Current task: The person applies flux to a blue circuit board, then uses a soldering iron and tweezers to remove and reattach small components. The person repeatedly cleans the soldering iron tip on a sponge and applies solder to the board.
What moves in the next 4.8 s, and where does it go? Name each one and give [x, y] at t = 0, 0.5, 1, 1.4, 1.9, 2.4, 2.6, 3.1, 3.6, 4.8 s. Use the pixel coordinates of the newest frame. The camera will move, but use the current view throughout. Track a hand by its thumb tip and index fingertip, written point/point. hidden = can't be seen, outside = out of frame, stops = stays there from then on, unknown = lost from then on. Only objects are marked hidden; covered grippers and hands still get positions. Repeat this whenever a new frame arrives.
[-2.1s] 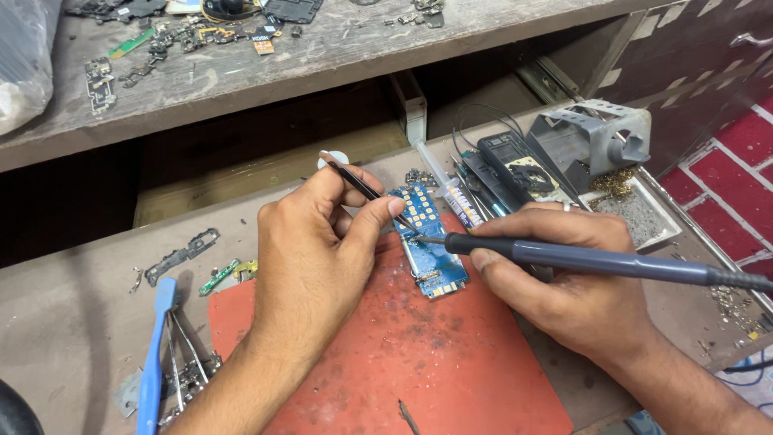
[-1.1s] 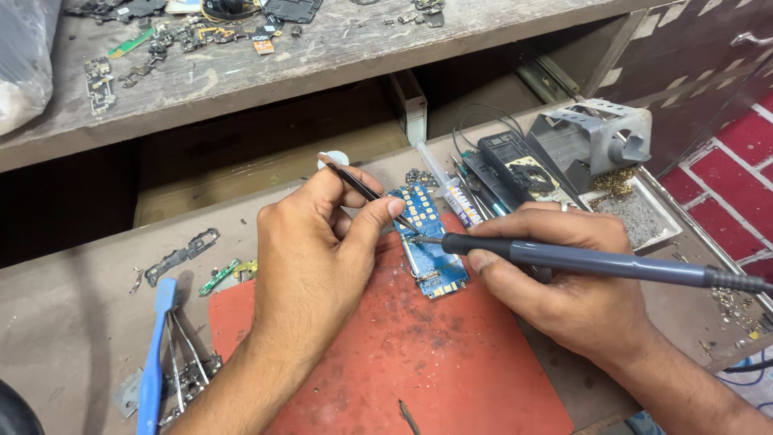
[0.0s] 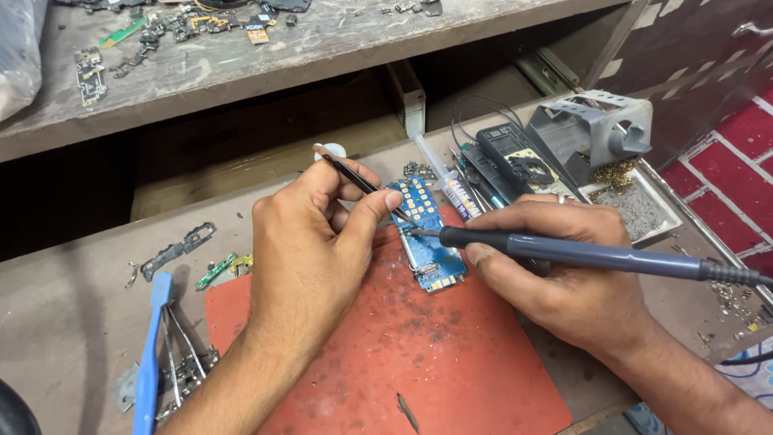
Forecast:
blue-grey soldering iron: [568, 251] [567, 252] [569, 253] [574, 253] [577, 253] [581, 255] [577, 254] [575, 253] [577, 255] [586, 253]
right hand: [479, 253]/[469, 230] [478, 252]/[470, 231] [481, 253]/[470, 231] [482, 253]/[472, 231] [486, 252]/[478, 228] [488, 252]/[481, 229] [488, 252]/[481, 228] [488, 250]/[481, 228] [489, 253]/[481, 229] [495, 252]/[488, 229]

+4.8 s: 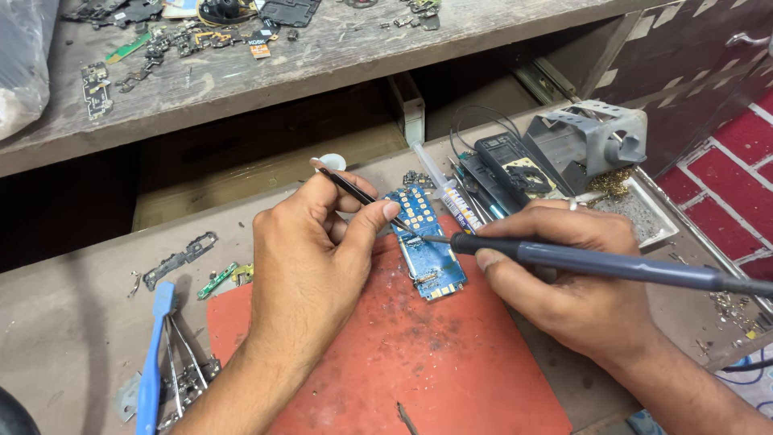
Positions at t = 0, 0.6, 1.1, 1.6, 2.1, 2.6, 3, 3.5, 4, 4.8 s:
blue-grey soldering iron: [580, 260] [610, 237] outside outside [766, 239] outside outside outside [747, 275] [613, 255]
dark metal tweezers: [359, 195] [356, 192] [432, 127] [617, 118] [612, 124] [615, 120] [615, 120] [588, 115] [436, 240] [418, 258]
left hand: [383, 204]/[371, 207] [382, 201]/[371, 204] [450, 156]/[447, 148] [610, 140]/[617, 107] [601, 140]/[600, 122] [604, 139]/[607, 120] [607, 138]/[610, 119] [584, 132]/[598, 104] [449, 247]/[397, 208] [403, 289]/[374, 217]
right hand: [491, 258]/[484, 236] [513, 227]/[510, 224] [722, 183]/[696, 171] [700, 203]/[695, 195] [670, 193]/[679, 175] [690, 192]/[681, 181] [686, 197]/[679, 193] outside/[748, 224] [666, 226]/[637, 207] [517, 221]/[507, 182]

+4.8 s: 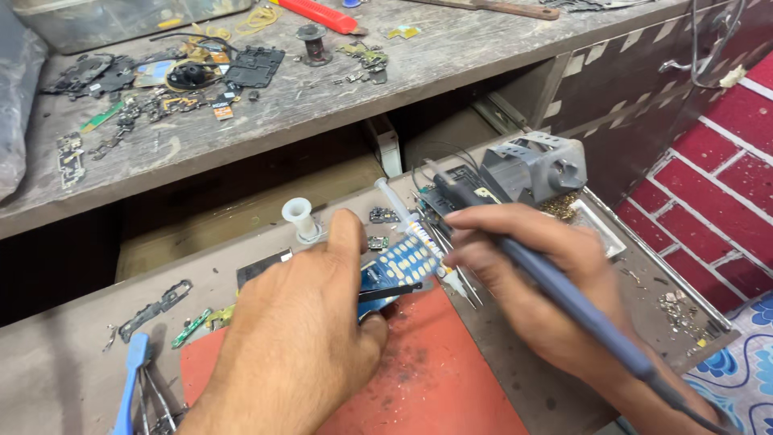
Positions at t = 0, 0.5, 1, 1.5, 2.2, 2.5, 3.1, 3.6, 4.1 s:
blue circuit board: [386, 275] [383, 281] [369, 284] [377, 286] stops
blue-grey soldering iron: [550, 278] [464, 278] [435, 286] stops
dark metal tweezers: [382, 292] [338, 286] [313, 278] [321, 280] [324, 266] [320, 262] [307, 241] [278, 215] [273, 267]
left hand: [370, 324]/[337, 257] [324, 308]/[321, 247] [293, 303]/[302, 249] [303, 294]/[314, 244] [310, 280]/[324, 244] [322, 277]/[319, 235] [318, 258]/[314, 232] [291, 247]/[290, 233] [287, 282]/[279, 269]
right hand: [463, 252]/[452, 217] [415, 315]/[396, 245] [395, 310]/[381, 251] [393, 312]/[379, 256] [392, 313]/[389, 253] [390, 314]/[388, 249] [387, 317]/[387, 255] [388, 314]/[381, 259] [391, 312]/[382, 262]

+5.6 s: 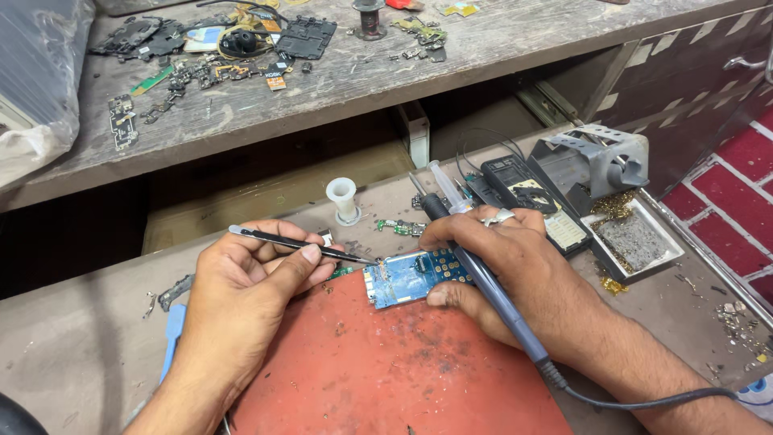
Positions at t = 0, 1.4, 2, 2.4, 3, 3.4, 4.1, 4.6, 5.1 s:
blue-grey soldering iron: [483, 280] [484, 281] [484, 280] [483, 282] [528, 267] [595, 203] [511, 181] [490, 176] [488, 179]
dark metal tweezers: [300, 245] [301, 249] [305, 252] [301, 249] [275, 232] [275, 229] [290, 212] [291, 222] [298, 229]
left hand: [309, 253]/[306, 237] [333, 262]/[326, 248] [338, 270]/[333, 251] [334, 265]/[328, 248] [312, 250]/[312, 222] [314, 254]/[316, 212] [320, 241]/[325, 216] [323, 234]/[318, 211] [329, 244]/[321, 222]
right hand: [433, 300]/[430, 251] [433, 302]/[430, 252] [432, 301]/[429, 252] [433, 300]/[429, 249] [464, 244]/[451, 185] [539, 194]/[506, 181] [439, 203]/[433, 189] [425, 200]/[421, 195] [422, 205]/[417, 201]

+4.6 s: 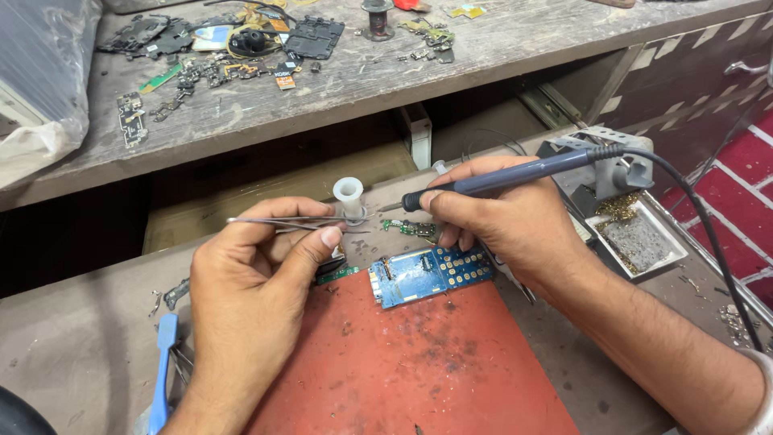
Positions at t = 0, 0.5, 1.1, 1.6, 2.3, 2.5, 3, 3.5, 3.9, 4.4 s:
blue-grey soldering iron: [498, 180] [496, 182] [492, 183] [491, 185] [498, 184] [518, 182] [589, 241] [567, 279] [564, 282] [556, 300]
dark metal tweezers: [298, 224] [305, 231] [305, 232] [305, 232] [308, 235] [308, 234] [345, 267] [333, 303] [325, 299] [330, 311]
left hand: [330, 236]/[325, 212] [335, 245]/[328, 223] [335, 246]/[328, 226] [335, 248]/[330, 227] [338, 247]/[331, 226] [341, 250]/[335, 228] [371, 281]/[372, 253] [367, 307]/[366, 286] [355, 308]/[359, 286] [353, 323]/[366, 303]
right hand: [432, 203]/[427, 198] [429, 208]/[424, 203] [429, 207]/[424, 203] [428, 209]/[423, 205] [433, 206]/[427, 199] [449, 202]/[441, 192] [506, 235]/[493, 226] [485, 275]/[475, 249] [485, 279]/[471, 254] [475, 296]/[465, 264]

